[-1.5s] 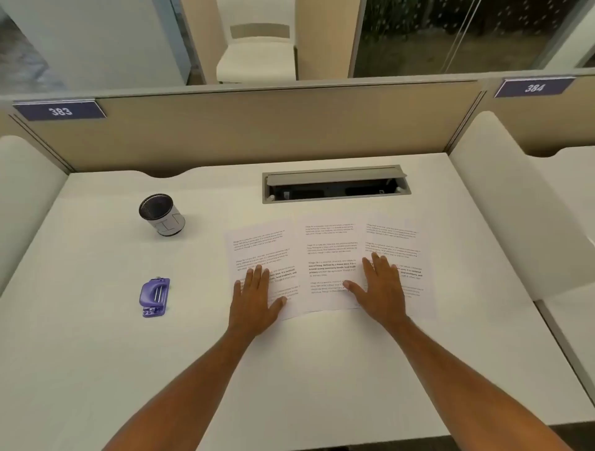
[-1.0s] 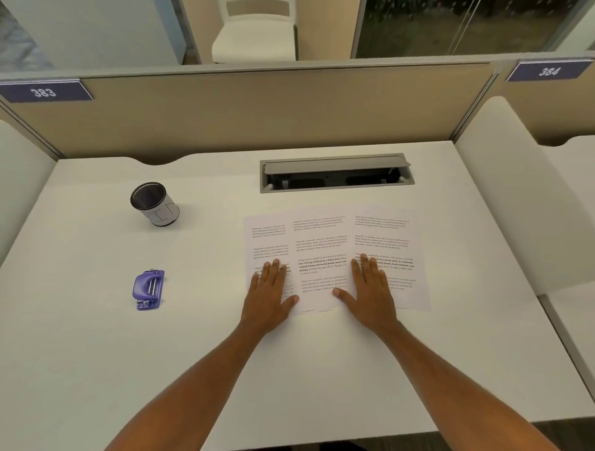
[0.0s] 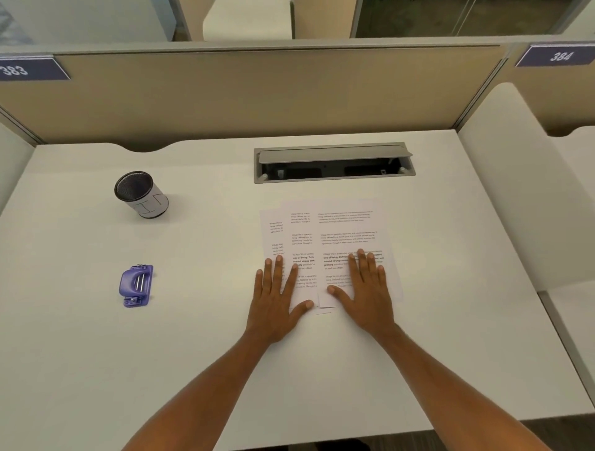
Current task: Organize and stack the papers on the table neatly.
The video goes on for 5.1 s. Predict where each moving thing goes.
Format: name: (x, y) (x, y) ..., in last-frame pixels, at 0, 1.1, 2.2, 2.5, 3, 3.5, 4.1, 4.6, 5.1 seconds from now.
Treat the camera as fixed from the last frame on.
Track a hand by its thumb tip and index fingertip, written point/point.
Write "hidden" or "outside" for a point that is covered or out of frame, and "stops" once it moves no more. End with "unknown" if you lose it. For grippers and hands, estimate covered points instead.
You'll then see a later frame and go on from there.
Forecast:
stack of printed white papers: (331, 254) (319, 260) (321, 259) (318, 255) (305, 261) (309, 236) (317, 241) (316, 240) (281, 205)
left hand: (310, 302)/(292, 265) (285, 297)/(281, 270) (295, 313)/(295, 291) (285, 286)/(276, 270) (283, 256)/(276, 241) (279, 240)/(275, 229) (288, 241)/(283, 229) (288, 243)/(283, 232) (262, 228)/(253, 213)
right hand: (332, 287)/(357, 254) (331, 285)/(361, 271) (352, 267)/(355, 258) (350, 269)/(351, 257) (340, 268)/(342, 246) (339, 242)/(343, 224) (335, 245)/(342, 230) (333, 248)/(341, 232) (351, 257)/(352, 245)

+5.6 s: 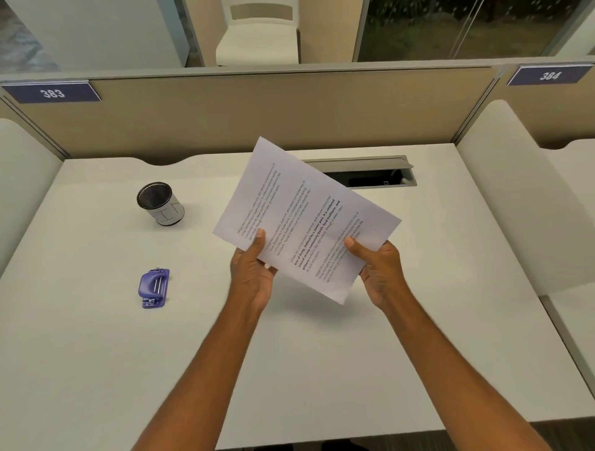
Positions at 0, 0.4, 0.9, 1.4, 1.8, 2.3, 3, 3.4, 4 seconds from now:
stack of printed white papers: (305, 221) (315, 245) (321, 262) (320, 260) (312, 219) (324, 222) (316, 243) (320, 245) (294, 221)
left hand: (266, 233)/(261, 222) (266, 234)/(267, 224) (284, 262)/(280, 252) (281, 256)/(278, 243) (268, 244)/(258, 225) (270, 253)/(267, 242) (293, 243)/(288, 233) (296, 242)/(293, 231) (274, 232)/(271, 220)
right hand: (345, 242)/(353, 226) (358, 246)/(361, 233) (354, 264)/(360, 251) (354, 267)/(360, 253) (365, 253)/(368, 238) (341, 239)/(349, 222) (337, 249)/(342, 234) (341, 249)/(347, 234) (349, 258)/(351, 246)

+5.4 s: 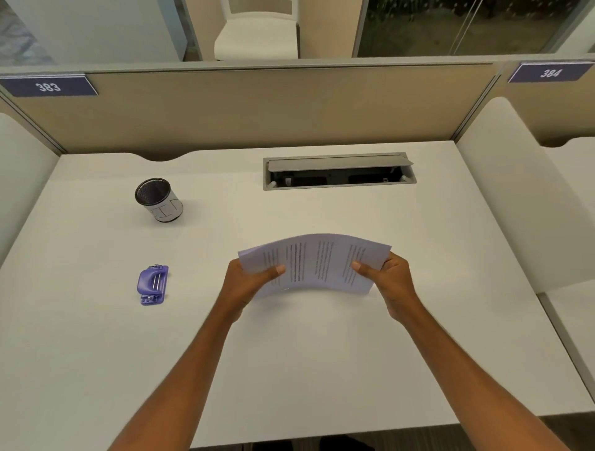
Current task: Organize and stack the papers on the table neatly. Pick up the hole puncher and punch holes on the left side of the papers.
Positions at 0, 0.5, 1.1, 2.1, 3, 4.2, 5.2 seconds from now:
stack of printed white papers: (315, 261) (319, 265) (310, 225) (334, 259) (331, 265) (312, 269) (349, 271)
purple hole puncher: (152, 285) (152, 285) (152, 285) (152, 285) (152, 285) (147, 283) (264, 264)
left hand: (283, 266)/(276, 250) (285, 266)/(279, 251) (278, 253)/(267, 234) (299, 261)/(303, 257) (287, 265)/(290, 265) (145, 281)/(144, 278) (263, 259)/(261, 257)
right hand: (353, 265)/(359, 251) (354, 273)/(361, 258) (367, 253)/(367, 242) (355, 264)/(355, 250) (350, 265)/(351, 252) (330, 269)/(332, 255) (368, 272)/(369, 258)

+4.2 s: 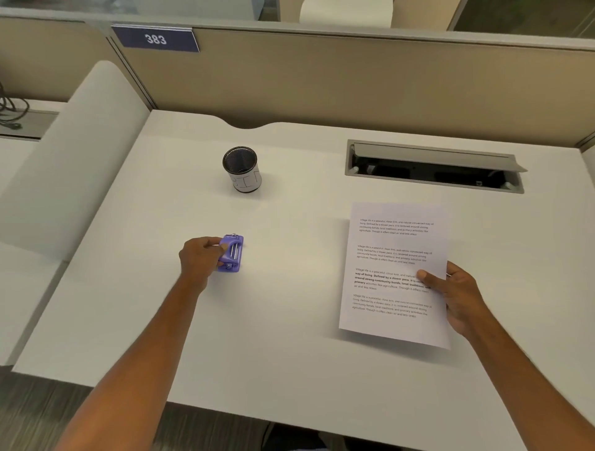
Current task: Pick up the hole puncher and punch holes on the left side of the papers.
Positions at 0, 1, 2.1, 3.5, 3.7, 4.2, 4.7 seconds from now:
stack of printed white papers: (395, 272) (436, 282) (441, 286) (428, 282) (428, 283) stops
purple hole puncher: (229, 253) (349, 258) (388, 272) (385, 271) (385, 271) (385, 271) (382, 281)
left hand: (223, 249)/(221, 245) (343, 251)/(340, 247) (381, 263)/(373, 261) (381, 265)/(371, 263) (380, 266)/(371, 263) (378, 239)/(367, 241) (400, 233)/(367, 216)
right hand: (417, 275)/(419, 260) (461, 288)/(464, 272) (464, 292)/(464, 278) (450, 287)/(452, 276) (448, 285)/(450, 274) (464, 271)/(489, 269) (486, 276)/(492, 276)

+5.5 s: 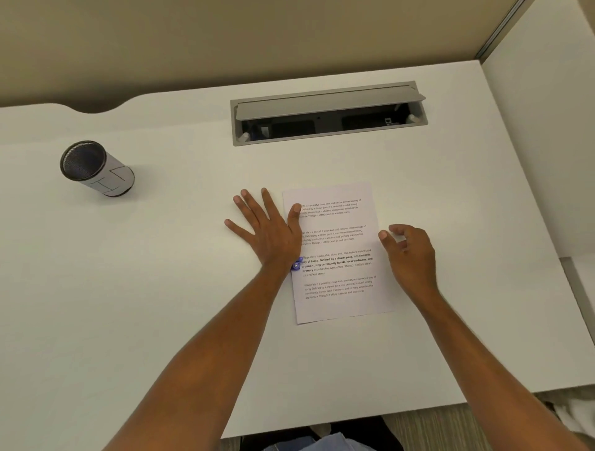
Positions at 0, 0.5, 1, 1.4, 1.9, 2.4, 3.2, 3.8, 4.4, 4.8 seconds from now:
stack of printed white papers: (337, 251) (337, 251) (337, 251) (337, 251) (336, 251) (340, 249) (394, 231) (461, 192) (469, 182) (468, 183)
purple hole puncher: (294, 261) (295, 258) (290, 250) stops
left hand: (293, 208)/(261, 194) (298, 205)/(261, 197) (284, 266)/(269, 262) (300, 318)/(282, 302) (299, 319)/(282, 301) (300, 320)/(283, 300) (349, 278)/(351, 266) (417, 229)/(415, 219) (447, 215)/(448, 209) (451, 213)/(449, 207)
right hand: (385, 234)/(390, 229) (384, 242)/(391, 234) (389, 265)/(397, 256) (383, 285)/(395, 275) (379, 285)/(398, 274) (382, 275)/(386, 274) (446, 266)/(453, 258) (509, 225)/(519, 219) (514, 203)/(520, 193) (497, 212)/(503, 205)

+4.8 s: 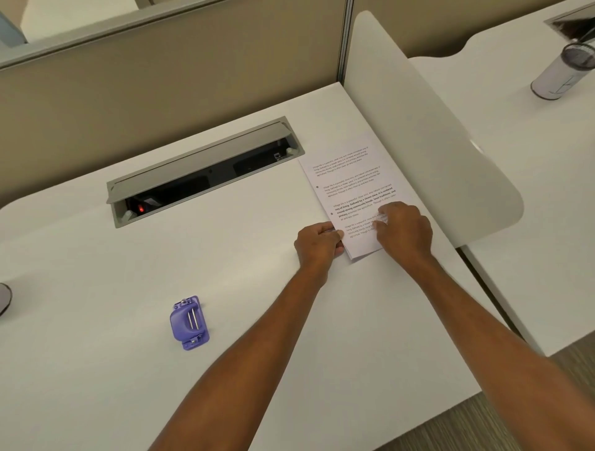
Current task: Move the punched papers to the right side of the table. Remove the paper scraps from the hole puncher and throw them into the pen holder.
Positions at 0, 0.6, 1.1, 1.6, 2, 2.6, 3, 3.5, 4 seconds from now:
purple hole puncher: (189, 323) (189, 323) (186, 325) (188, 324) (189, 323) (138, 333) (32, 384) outside outside
left hand: (339, 236)/(338, 229) (285, 256)/(282, 252) (160, 327)/(158, 321) (166, 341)/(170, 345) (171, 337)/(178, 338) (118, 351)/(118, 344) outside/(6, 393) outside outside
right hand: (380, 222)/(386, 213) (308, 245)/(310, 229) (201, 316)/(201, 309) (194, 325)/(197, 334) (198, 321)/(196, 332) (153, 327)/(146, 337) (49, 378)/(45, 387) outside (0, 438)/outside

